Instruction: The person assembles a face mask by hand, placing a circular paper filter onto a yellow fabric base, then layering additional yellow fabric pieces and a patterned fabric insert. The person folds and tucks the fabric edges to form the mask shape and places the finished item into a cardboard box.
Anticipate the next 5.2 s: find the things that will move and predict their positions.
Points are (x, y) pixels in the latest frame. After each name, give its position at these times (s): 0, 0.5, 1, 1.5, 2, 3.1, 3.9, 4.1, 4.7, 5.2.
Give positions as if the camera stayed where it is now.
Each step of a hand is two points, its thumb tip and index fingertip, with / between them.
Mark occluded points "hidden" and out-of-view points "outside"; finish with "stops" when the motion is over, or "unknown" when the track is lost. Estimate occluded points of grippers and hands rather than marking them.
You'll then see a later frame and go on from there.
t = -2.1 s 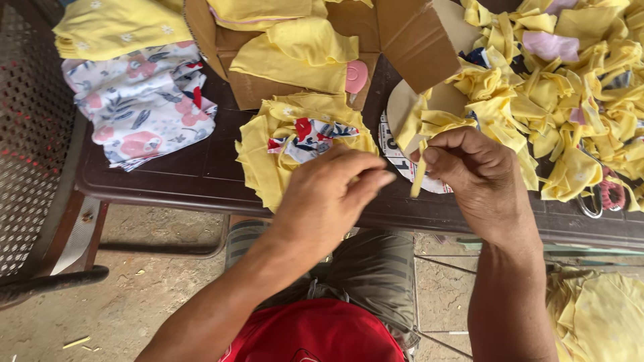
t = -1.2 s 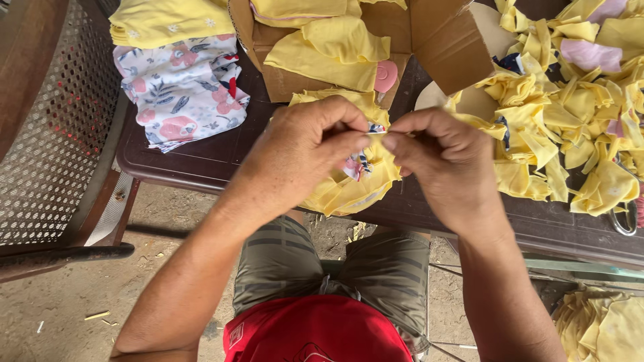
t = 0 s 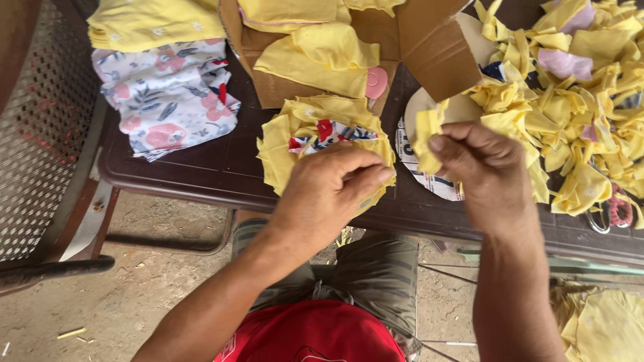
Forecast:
long yellow fabric strip: (428, 136) (367, 145) (367, 153) (312, 141) (311, 140) (340, 147) (340, 147) (340, 147) hidden hidden
yellow fabric strip: hidden hidden hidden hidden hidden (395, 90) (344, 128) stops
folded yellow fabric strip: (433, 121) (433, 121) (433, 121) (433, 121) (433, 121) hidden hidden (425, 135) (382, 141) (365, 144)
left hand: (388, 175)/(383, 165) (360, 159)/(357, 157) (310, 139)/(312, 143) (293, 133)/(288, 131) (295, 139)/(286, 137) (288, 146)/(285, 142) (329, 158)/(314, 118) (340, 160)/(332, 129) (373, 155)/(367, 142) (363, 155)/(363, 141)
right hand: (436, 145)/(434, 139) (380, 160)/(377, 150) (418, 109)/(418, 112) (337, 128)/(335, 120) (327, 158)/(331, 138) (394, 76)/(393, 66) (414, 143)/(403, 128) (435, 143)/(428, 131) (384, 156)/(388, 146) (368, 162)/(370, 142)

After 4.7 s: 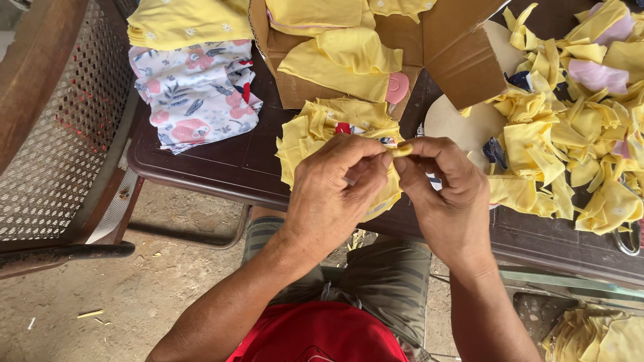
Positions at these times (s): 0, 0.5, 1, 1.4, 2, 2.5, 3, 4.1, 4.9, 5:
folded yellow fabric strip: (401, 150) (383, 152) (383, 153) (381, 157) (370, 174) (323, 168) (344, 162) (336, 165) stops
navy patterned fabric scrap: (494, 152) (494, 152) (494, 152) (494, 152) (494, 152) (494, 152) (494, 152) (330, 126) (337, 130) (338, 130)
left hand: (390, 164)/(385, 151) (380, 163)/(382, 149) (374, 167)/(379, 155) (369, 173)/(374, 157) (338, 161)/(343, 154) (300, 158)/(305, 152) (333, 158)/(322, 141) (283, 124)/(276, 116) (283, 125)/(278, 120) (284, 126)/(278, 121)
right hand: (401, 165)/(406, 155) (385, 170)/(388, 151) (390, 165)/(395, 155) (387, 170)/(386, 166) (413, 169)/(409, 154) (355, 170)/(353, 159) (363, 161)/(362, 148) (344, 127)/(339, 115) (294, 145)/(313, 95) (294, 144)/(317, 88)

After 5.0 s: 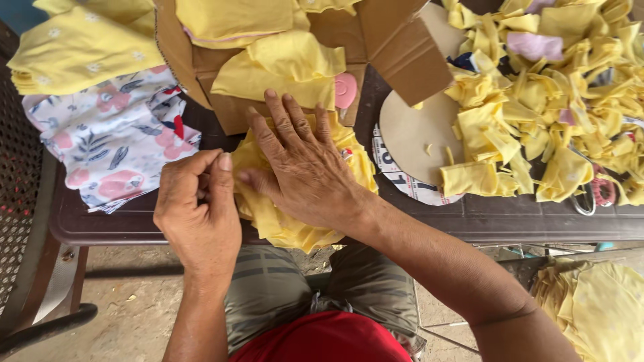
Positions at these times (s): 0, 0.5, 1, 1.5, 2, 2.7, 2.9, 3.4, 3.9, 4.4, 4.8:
small yellow fabric scrap: hidden hidden hidden hidden hidden (519, 130) (529, 118) (347, 178) (308, 172) (324, 168) (324, 168)
left hand: (227, 158)/(220, 154) (224, 156)/(217, 156) (228, 160)/(221, 156) (227, 163)/(218, 157) (227, 159)/(220, 153) (229, 155)/(223, 158) (228, 156)/(222, 157) (329, 169)/(324, 141) (283, 168)/(269, 146) (310, 181)/(296, 159) (313, 185)/(299, 168)
right hand: (245, 173)/(256, 107) (448, 140)/(457, 148) (451, 130)/(449, 130) (326, 160)/(320, 151) (549, 78)/(547, 67) (511, 135)/(515, 125) (533, 124)/(535, 114) (363, 158)/(354, 150) (335, 163)/(340, 151) (534, 163)/(536, 158) (534, 165)/(535, 158)

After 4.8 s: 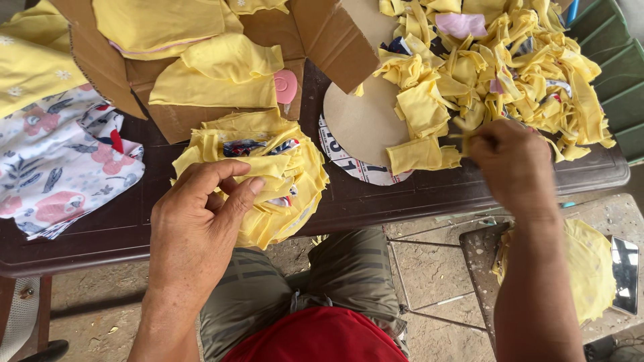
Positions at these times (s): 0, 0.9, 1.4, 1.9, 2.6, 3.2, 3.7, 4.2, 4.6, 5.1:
narrow yellow fabric scrap: (466, 141) (228, 172) (239, 169) (248, 166) (248, 166) (248, 166) hidden hidden hidden hidden
short yellow fabric scrap: (450, 157) hidden hidden (445, 157) (470, 140) (254, 112) (240, 134) (240, 141) (241, 146) (241, 146)
left hand: (258, 185)/(243, 170) (170, 176)/(166, 168) (167, 179)/(156, 169) (173, 176)/(165, 171) (181, 173)/(178, 171) (236, 120)/(236, 117) (188, 123)/(182, 120) (157, 158)/(156, 153) (169, 160)/(168, 156) (173, 159)/(172, 159)
right hand: (473, 141)/(474, 134) (245, 188)/(241, 156) (194, 186)/(197, 117) (435, 140)/(434, 129) (490, 148)/(488, 133) (273, 117)/(262, 101) (260, 138)/(259, 111) (203, 209)/(202, 145) (354, 149)/(345, 126) (477, 117)/(489, 99)

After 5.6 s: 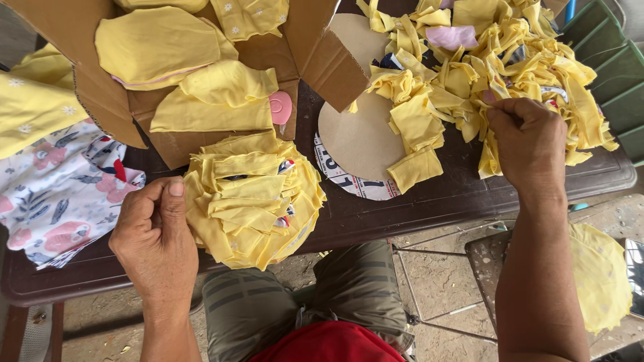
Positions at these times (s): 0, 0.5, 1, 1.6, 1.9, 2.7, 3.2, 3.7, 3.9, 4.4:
slim yellow fabric scrap: hidden hidden (459, 127) (258, 161) (196, 187) (200, 188) (200, 188) hidden hidden hidden
yellow daisy-print fabric piece: (228, 83) (228, 83) (228, 83) (228, 83) (228, 83) (228, 83) (220, 91) (235, 81) (254, 83) (233, 93)
left hand: (178, 183)/(177, 182) (177, 184)/(177, 185) (179, 185)/(179, 184) (156, 190)/(158, 186) (143, 193)/(147, 188) (147, 191)/(153, 188) (149, 192)/(154, 188) (233, 126)/(207, 104) (249, 105)/(230, 74) (178, 80)/(195, 86)
right hand: (488, 113)/(493, 107) (476, 115)/(480, 103) (458, 120)/(457, 116) (267, 167)/(268, 164) (238, 179)/(208, 167) (217, 171)/(207, 132) (248, 98)/(247, 90) (249, 61)/(246, 57) (250, 56)/(243, 54) (260, 54)/(244, 53)

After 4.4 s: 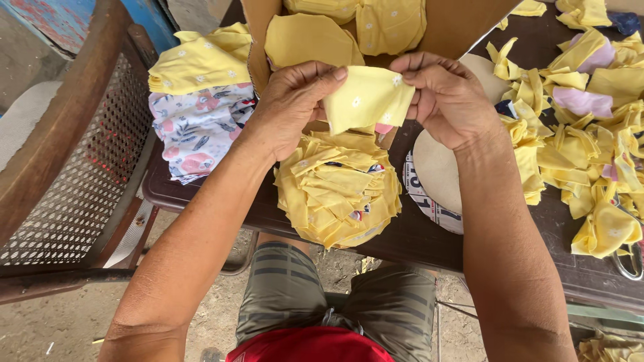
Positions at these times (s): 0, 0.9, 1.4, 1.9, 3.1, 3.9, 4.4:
yellow daisy-print fabric piece: (366, 98) (356, 147) (352, 152) (347, 155) (354, 158) stops
left hand: (341, 75)/(348, 82) (328, 128)/(320, 127) (324, 133)/(311, 133) (306, 147)/(299, 132) (334, 188)/(313, 128) (300, 93)/(283, 73) (312, 58)/(317, 66)
right hand: (410, 72)/(397, 67) (384, 130)/(380, 131) (378, 148)/(380, 149) (388, 163)/(388, 156) (367, 106)/(364, 98) (311, 70)/(312, 65) (323, 56)/(321, 59)

